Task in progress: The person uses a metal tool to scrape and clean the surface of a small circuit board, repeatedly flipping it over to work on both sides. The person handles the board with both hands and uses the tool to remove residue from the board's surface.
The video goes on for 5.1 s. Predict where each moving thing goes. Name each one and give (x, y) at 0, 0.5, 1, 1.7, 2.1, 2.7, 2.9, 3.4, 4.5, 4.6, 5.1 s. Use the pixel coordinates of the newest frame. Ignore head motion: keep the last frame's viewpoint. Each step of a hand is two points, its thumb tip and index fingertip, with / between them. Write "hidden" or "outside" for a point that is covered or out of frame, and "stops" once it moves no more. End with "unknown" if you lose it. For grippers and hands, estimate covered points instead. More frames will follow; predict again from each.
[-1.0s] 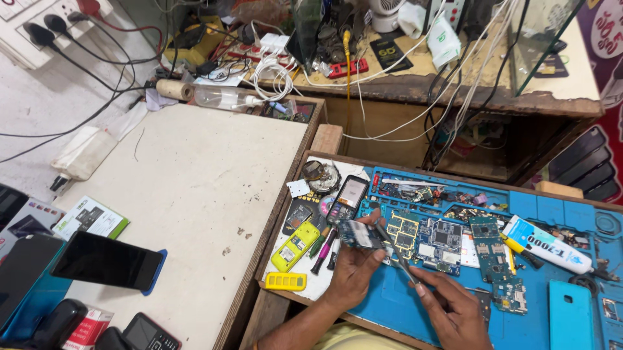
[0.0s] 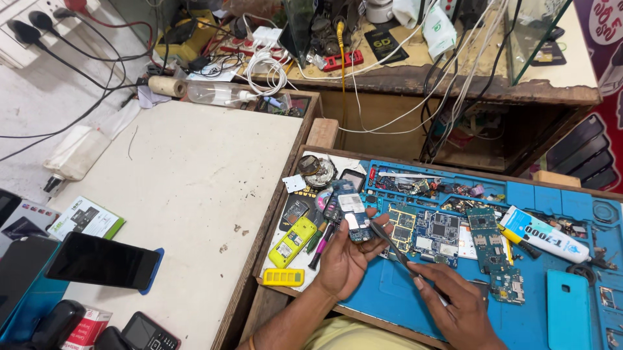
small blue circuit board with silver shield: (352, 209) (362, 211) (385, 225) (384, 230) (378, 224) (383, 228) (375, 222) (395, 239) (388, 226) stops
dark brush-like cleaning tool: (399, 255) (400, 257) (413, 244) (434, 240) (429, 243) (421, 244) (422, 243) (437, 238) (438, 236) (436, 236) (422, 241)
left hand: (341, 222)/(371, 211) (351, 223)/(382, 216) (364, 229)/(392, 241) (357, 227)/(388, 242) (348, 220)/(378, 234) (356, 223)/(384, 239) (347, 220)/(379, 231) (366, 231)/(394, 249) (357, 228)/(389, 238) stops
right hand: (417, 285)/(413, 265) (419, 290)/(414, 268) (428, 276)/(423, 256) (446, 270)/(445, 249) (442, 272)/(439, 253) (438, 279)/(434, 258) (439, 277)/(436, 257) (451, 269)/(450, 251) (447, 267)/(449, 242) (446, 268)/(446, 245) (436, 275)/(432, 252)

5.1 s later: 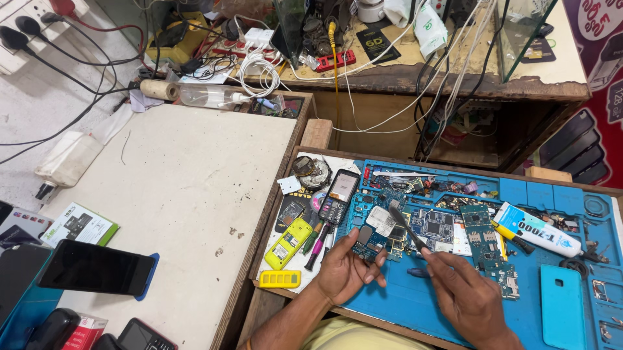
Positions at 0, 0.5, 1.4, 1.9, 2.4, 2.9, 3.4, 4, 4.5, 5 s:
small blue circuit board with silver shield: (379, 224) (381, 224) (388, 230) (393, 234) (397, 237) (402, 241) (394, 235) (383, 228) (371, 223) (382, 231)
dark brush-like cleaning tool: (417, 240) (422, 241) (426, 243) (427, 244) (426, 243) (434, 242) (434, 238) (423, 240) (424, 241) (431, 241)
left hand: (352, 229)/(383, 238) (353, 229)/(383, 243) (359, 233)/(388, 247) (365, 236)/(393, 256) (369, 242)/(396, 260) (373, 245)/(394, 266) (366, 242)/(393, 254) (355, 234)/(386, 247) (343, 224)/(375, 232) (355, 230)/(383, 242)
right hand: (431, 274)/(426, 250) (438, 274)/(433, 250) (440, 270)/(438, 248) (440, 270)/(442, 248) (438, 270)/(438, 250) (442, 267)/(446, 246) (442, 266)/(446, 244) (435, 269)/(436, 248) (435, 269)/(436, 248) (440, 267)/(442, 245)

